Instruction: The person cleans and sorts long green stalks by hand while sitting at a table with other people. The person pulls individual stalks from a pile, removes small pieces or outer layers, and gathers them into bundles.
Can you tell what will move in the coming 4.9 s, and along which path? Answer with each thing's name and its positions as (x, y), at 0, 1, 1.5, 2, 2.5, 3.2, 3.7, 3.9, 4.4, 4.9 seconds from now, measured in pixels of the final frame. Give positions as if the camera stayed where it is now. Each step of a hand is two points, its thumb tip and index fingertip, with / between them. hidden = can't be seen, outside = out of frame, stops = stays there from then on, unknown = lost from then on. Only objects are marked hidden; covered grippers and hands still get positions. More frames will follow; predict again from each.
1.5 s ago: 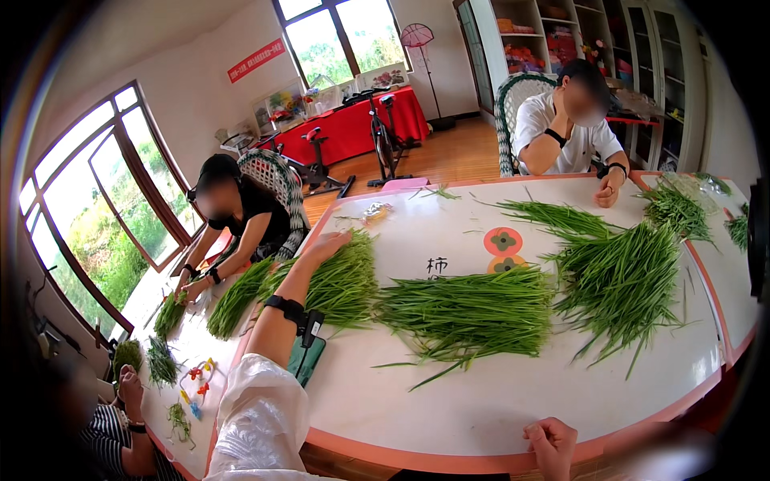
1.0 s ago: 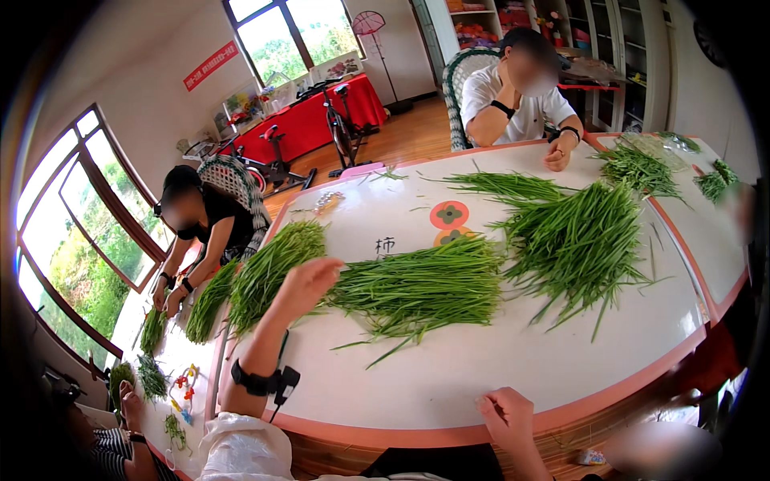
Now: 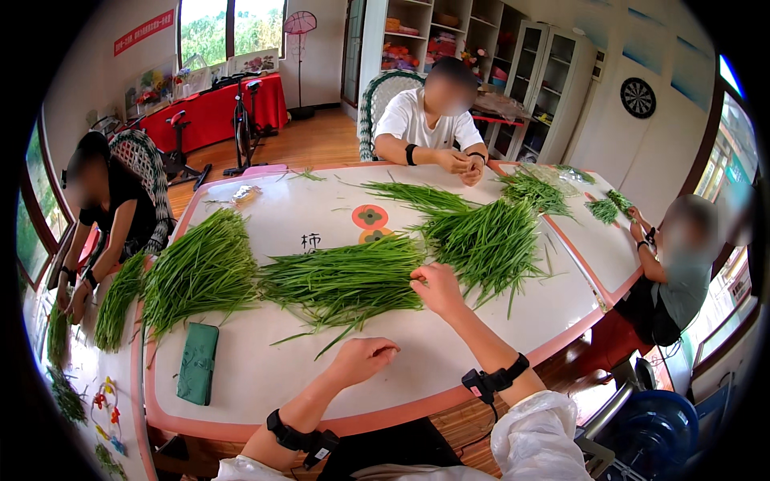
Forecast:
small bundle of green stalks: hidden (391, 297) (396, 303) (394, 314) (387, 323) (352, 328) (319, 322) (313, 319) (349, 294) (326, 296)
left hand: (393, 354)/(397, 349) (398, 351)/(401, 345) (395, 350)/(397, 347) (398, 369)/(401, 361) (392, 383)/(391, 380) (398, 321)/(402, 308) (346, 320)/(349, 323) (338, 312)/(339, 314) (375, 281)/(384, 289) (340, 274)/(349, 282)
right hand: (414, 284)/(417, 279) (435, 318)/(434, 311) (434, 325)/(434, 316) (436, 342)/(433, 337) (447, 345)/(441, 341) (414, 309)/(406, 302) (397, 325)/(398, 318) (404, 317)/(405, 314) (402, 282)/(403, 291) (404, 255)/(407, 262)

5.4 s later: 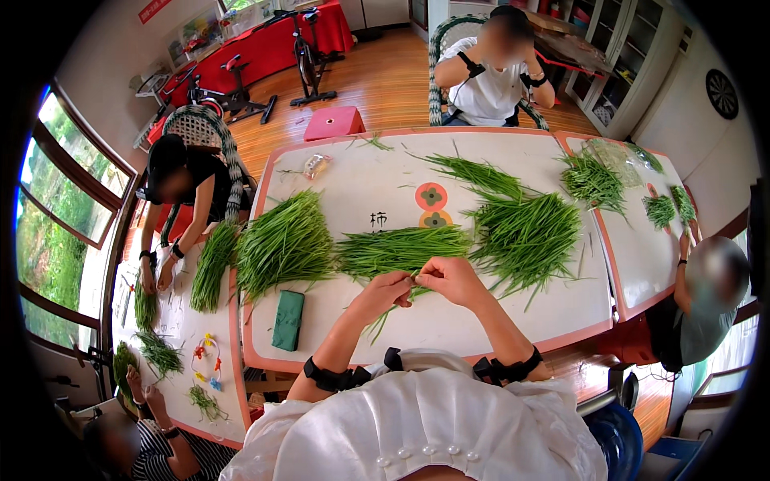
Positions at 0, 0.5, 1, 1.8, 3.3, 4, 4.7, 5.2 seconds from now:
small bundle of green stalks: (390, 303) (390, 302) (382, 305) (387, 309) (398, 300) (401, 306) (381, 297) (356, 284)
left hand: (410, 281)/(415, 287) (406, 284)/(414, 285) (395, 281)/(402, 287) (409, 290)/(416, 290) (414, 279)/(417, 283) (418, 280)/(423, 288) (386, 265)/(395, 267) (326, 232)/(341, 225)
right hand: (419, 280)/(426, 278) (456, 273)/(458, 268) (462, 289)/(469, 292) (453, 268)/(455, 268) (443, 267)/(448, 272) (428, 277)/(429, 275) (464, 324)/(469, 322) (484, 350)/(486, 349)

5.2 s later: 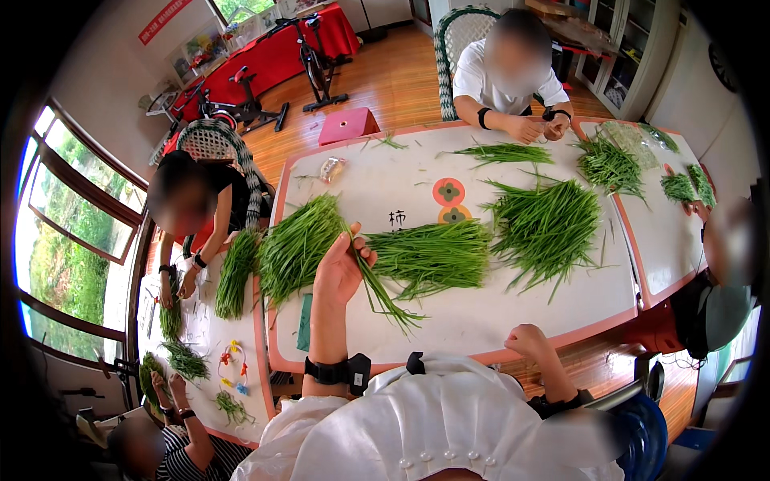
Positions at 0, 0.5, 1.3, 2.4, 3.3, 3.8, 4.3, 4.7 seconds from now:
small bundle of green stalks: (375, 284) (360, 283) (365, 293) (393, 300) (409, 311) (417, 305) (418, 301) (410, 301)
left hand: (343, 234)/(358, 227) (323, 235)/(335, 228) (367, 255)/(376, 248) (398, 267)/(407, 271) (422, 278)/(427, 287) (426, 268)/(439, 272) (414, 261)/(425, 265) (389, 252)/(403, 253)
right hand: (508, 345)/(511, 343) (488, 312)/(490, 310) (482, 251)/(484, 243) (485, 256)/(485, 255) (444, 271)/(443, 269) (437, 265)/(437, 265) (437, 261)/(436, 262) (427, 286)/(430, 285)

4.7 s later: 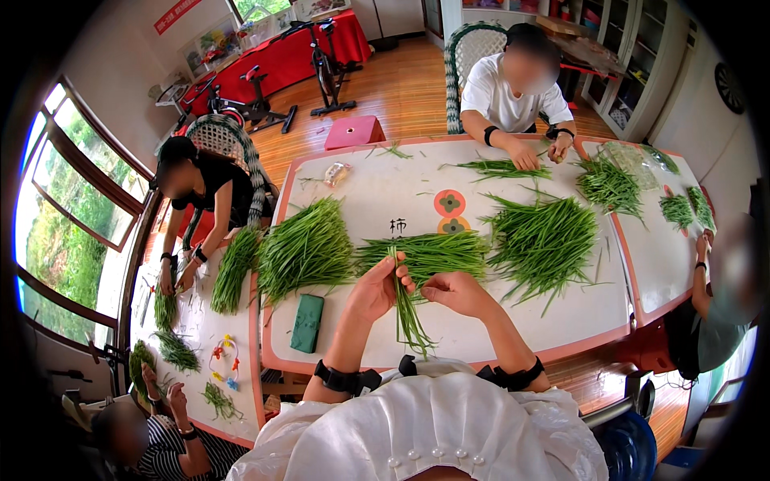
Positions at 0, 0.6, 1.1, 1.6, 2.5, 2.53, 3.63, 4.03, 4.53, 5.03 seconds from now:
small bundle of green stalks: (405, 305) (405, 301) (398, 303) (392, 307) (394, 307) (394, 306) (381, 287) (374, 306) (390, 301) (395, 293)
thin green leaf strip: hidden hidden (433, 329) (431, 299) (518, 309) (521, 316) hidden hidden hidden hidden
left hand: (389, 257)/(402, 258) (398, 260)/(408, 261) (404, 266)/(412, 268) (402, 269)/(411, 270) (399, 266)/(411, 270) (396, 264)/(408, 267) (372, 247)/(382, 246) (369, 269)/(381, 265) (390, 266)/(400, 266) (396, 258)/(407, 258)
right hand: (424, 292)/(426, 291) (416, 287)/(418, 284) (428, 280)/(425, 288) (431, 284)/(431, 297) (524, 307)/(520, 315) (525, 316)/(522, 323) (498, 300)/(498, 301) (480, 265)/(483, 264) (493, 261)/(492, 258) (488, 259)/(490, 255)

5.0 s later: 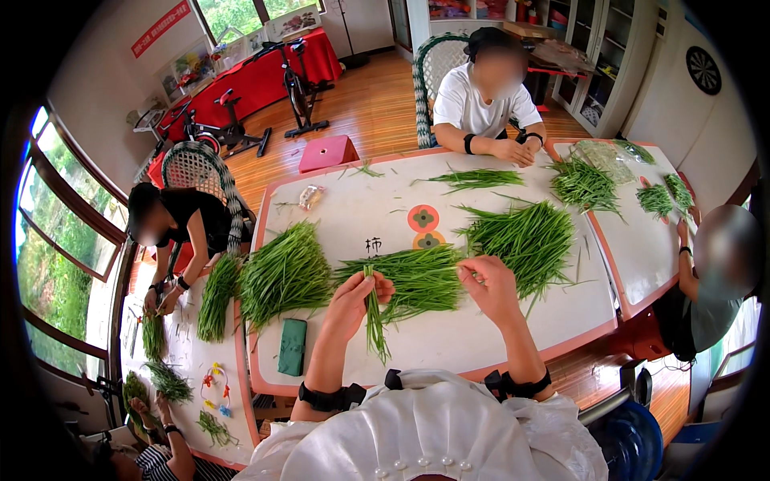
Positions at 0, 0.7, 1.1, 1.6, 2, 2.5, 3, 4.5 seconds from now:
small bundle of green stalks: (373, 313) (378, 328) (375, 332) (375, 331) (379, 322) (390, 318) (395, 321) (384, 314)
left hand: (370, 278)/(382, 277) (391, 290)/(404, 292) (381, 294)/(393, 295) (378, 294)/(389, 297) (378, 287)/(389, 291) (409, 295)/(416, 290) (404, 298)/(411, 301) (377, 275)/(387, 277)
right hand: (462, 272)/(463, 267) (435, 274)/(434, 270) (453, 284)/(455, 276) (452, 282)/(454, 282) (459, 282)/(459, 286) (436, 290)/(434, 285) (422, 280)/(420, 283) (412, 297)/(410, 304)

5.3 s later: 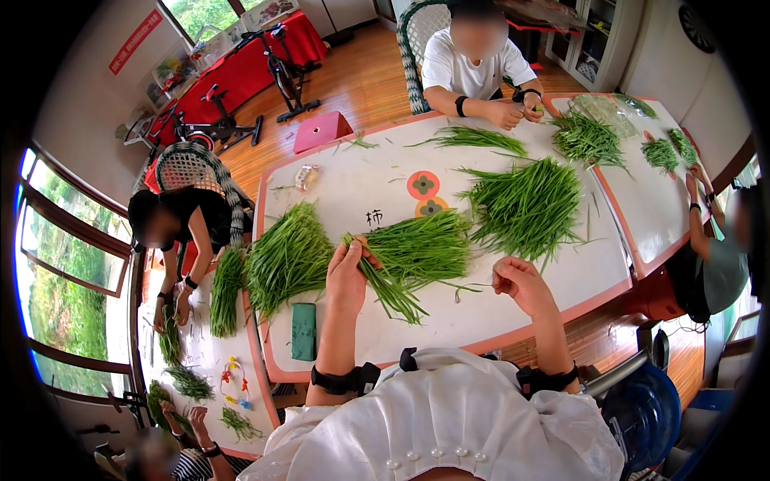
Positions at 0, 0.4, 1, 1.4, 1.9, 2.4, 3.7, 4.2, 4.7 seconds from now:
small bundle of green stalks: (383, 280) (387, 276) (389, 268) (387, 270) (372, 271) (369, 272) (390, 319) (380, 326) (382, 328)
left hand: (355, 240)/(365, 242) (352, 234)/(362, 234) (350, 221)/(360, 221) (346, 225)/(356, 222) (328, 228)/(336, 225) (321, 230)/(329, 228) (395, 288)/(406, 291) (387, 296)/(397, 296) (389, 296)/(400, 297)
right hand: (503, 266)/(499, 271) (545, 305)/(541, 309) (542, 343)/(549, 346) (496, 300)/(486, 301) (420, 294)/(408, 313) (425, 290)/(411, 309) (406, 262)/(403, 264) (460, 209)/(459, 202) (464, 223)/(466, 220)

